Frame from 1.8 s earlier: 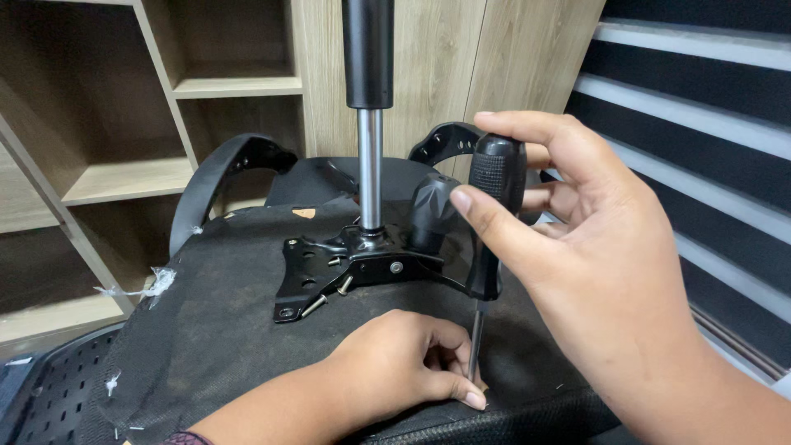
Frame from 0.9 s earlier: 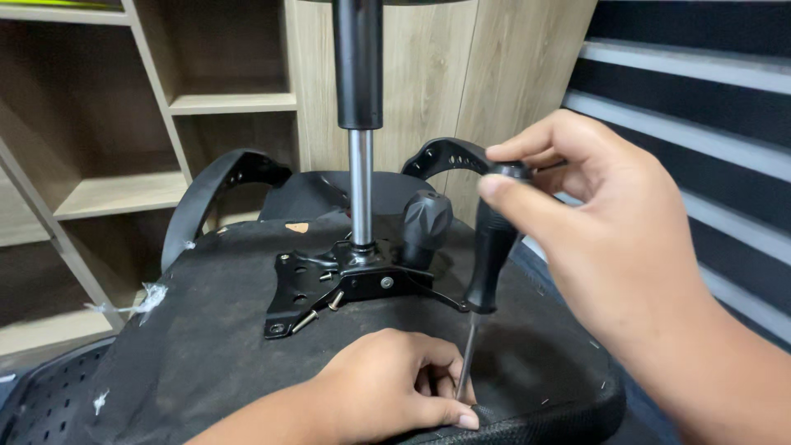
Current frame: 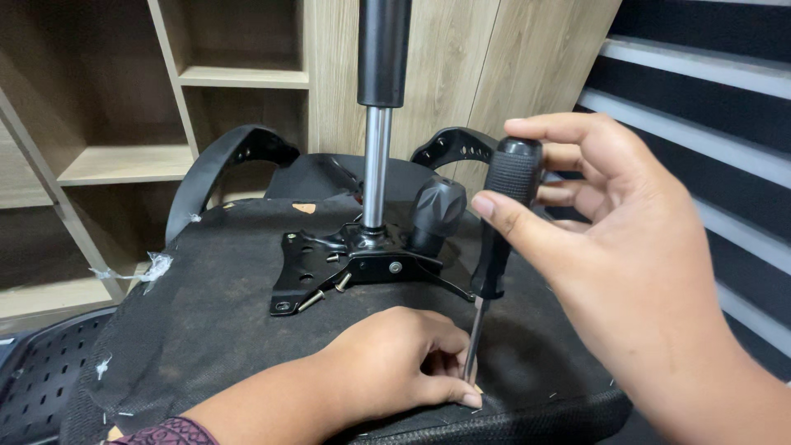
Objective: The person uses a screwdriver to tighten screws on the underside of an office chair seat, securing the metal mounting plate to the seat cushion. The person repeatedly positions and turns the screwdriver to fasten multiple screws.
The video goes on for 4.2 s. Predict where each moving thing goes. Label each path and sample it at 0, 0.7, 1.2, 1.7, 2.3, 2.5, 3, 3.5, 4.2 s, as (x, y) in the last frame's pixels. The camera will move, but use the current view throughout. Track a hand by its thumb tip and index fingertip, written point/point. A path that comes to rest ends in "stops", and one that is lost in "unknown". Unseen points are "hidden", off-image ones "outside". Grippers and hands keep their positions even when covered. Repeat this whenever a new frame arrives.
black-handled screwdriver: (494, 256) (493, 258) (482, 261) (490, 264) (497, 264) (500, 267) (491, 273) (502, 269) (505, 271)
left hand: (476, 405)/(462, 384) (478, 405)/(449, 380) (473, 388)/(462, 384) (473, 288)/(486, 276) (496, 198)/(519, 197) (521, 229)/(496, 200) (521, 241)/(497, 205) (524, 238)/(520, 228) (527, 236)/(516, 220)
right hand: (479, 208)/(506, 131) (478, 211)/(515, 147) (473, 207)/(499, 156) (500, 188)/(514, 167) (498, 176)/(523, 164) (497, 173)/(523, 166) (478, 191)/(505, 154) (516, 172)/(518, 142) (527, 165)/(543, 153)

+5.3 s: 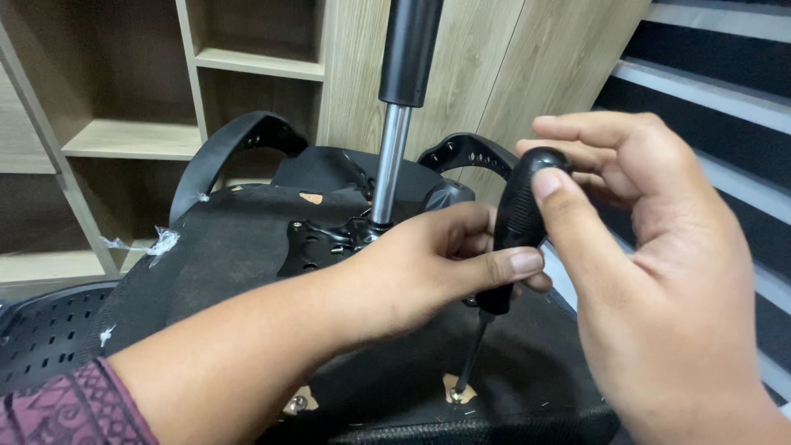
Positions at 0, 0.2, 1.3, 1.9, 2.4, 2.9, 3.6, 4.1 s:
left hand: (535, 258)/(536, 253) (526, 271)/(532, 259) (522, 281)/(497, 288) (529, 267)/(537, 269) (511, 272)/(524, 273) (528, 275)/(532, 279) (523, 309)/(481, 295) (520, 327)/(498, 292)
right hand: (547, 179)/(546, 134) (532, 192)/(538, 159) (505, 203)/(556, 156) (524, 206)/(552, 147) (528, 207)/(554, 145) (515, 210)/(540, 140) (515, 193)/(596, 160) (518, 190)/(575, 161)

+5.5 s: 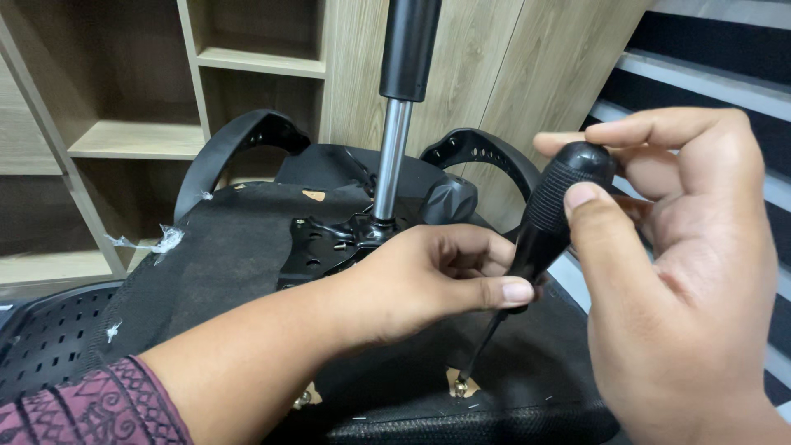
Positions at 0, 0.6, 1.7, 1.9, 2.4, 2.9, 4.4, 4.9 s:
black-handled screwdriver: (529, 258) (479, 253) (438, 218) (436, 222) (439, 242) stops
brass-colored screw: (460, 388) (461, 392) hidden hidden (453, 384) (453, 384) hidden (444, 381)
left hand: (537, 293)/(520, 282) (506, 287)/(505, 267) (476, 255)/(448, 234) (478, 259)/(446, 234) (463, 294)/(439, 267) (465, 296)/(444, 265) stops
right hand: (563, 186)/(608, 134) (514, 249)/(548, 195) (438, 393)/(429, 370) (439, 391)/(450, 372) (438, 400)/(449, 384) (452, 397)/(469, 388) (456, 385)/(473, 387) (462, 395)/(468, 393)

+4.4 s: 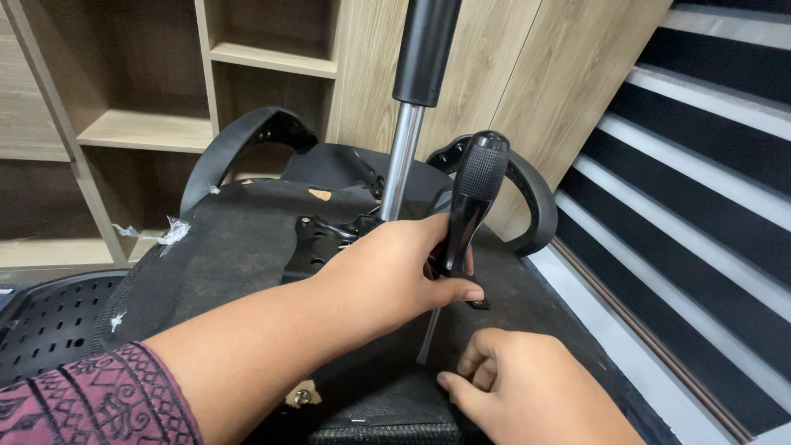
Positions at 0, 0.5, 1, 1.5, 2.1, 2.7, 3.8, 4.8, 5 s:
black-handled screwdriver: (456, 247) (458, 246) (457, 245) (459, 248) (439, 243) (515, 262) (620, 306) (621, 283) (596, 272)
brass-colored screw: hidden (450, 385) (452, 399) (455, 403) (466, 386) (466, 394) hidden (480, 378) (479, 377)
left hand: (476, 301)/(456, 270) (479, 300)/(458, 271) (477, 300)/(458, 271) (478, 303)/(461, 271) (468, 285)/(444, 258) (486, 336)/(498, 254) (484, 407)/(471, 388) (476, 400)/(478, 385) (478, 398)/(476, 383)
right hand: (461, 391)/(478, 393) (466, 401)/(472, 399) (455, 402)/(450, 399) (457, 405)/(441, 394) (453, 407)/(457, 395) (501, 291)/(500, 251) (585, 306)/(573, 302) (582, 290)/(573, 279) (561, 284)/(553, 275)

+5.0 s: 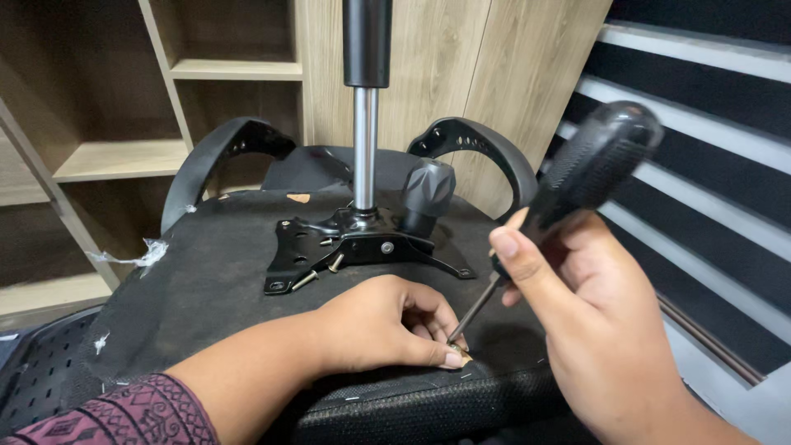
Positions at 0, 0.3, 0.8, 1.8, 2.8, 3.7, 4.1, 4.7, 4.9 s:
black-handled screwdriver: (540, 225) (487, 214) (480, 207) (505, 231) (553, 260) (545, 259) (539, 258) stops
brass-colored screw: (451, 346) (445, 344) (456, 349) (443, 357) stops
left hand: (456, 367)/(455, 354) (457, 360)/(451, 351) (448, 357)/(448, 347) (437, 375)/(459, 359) (443, 395)/(446, 365) (427, 373)/(460, 369) (447, 386)/(438, 363) (444, 383)/(444, 366) (449, 390)/(461, 355)
right hand: (507, 243)/(503, 236) (462, 222)/(455, 219) (452, 213)/(457, 203) (478, 248)/(572, 145) (529, 273)/(590, 200) (523, 274)/(583, 200) (516, 275)/(565, 205) (515, 279)/(559, 213) (515, 278)/(559, 212)

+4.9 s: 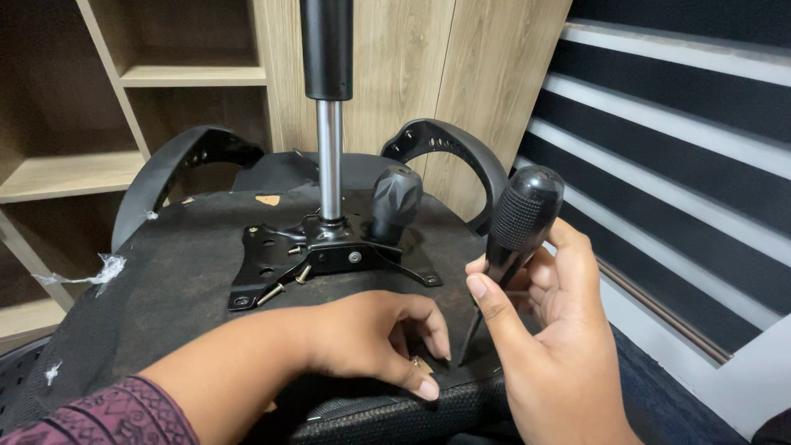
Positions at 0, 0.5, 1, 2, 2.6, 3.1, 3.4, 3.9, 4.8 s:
left hand: (424, 394)/(436, 358) (425, 391)/(417, 368) (415, 376)/(425, 361) (406, 369)/(433, 360) (404, 379)/(433, 366) (419, 387)/(422, 359) (408, 377)/(433, 357) (421, 383)/(409, 360) (407, 375)/(433, 361)

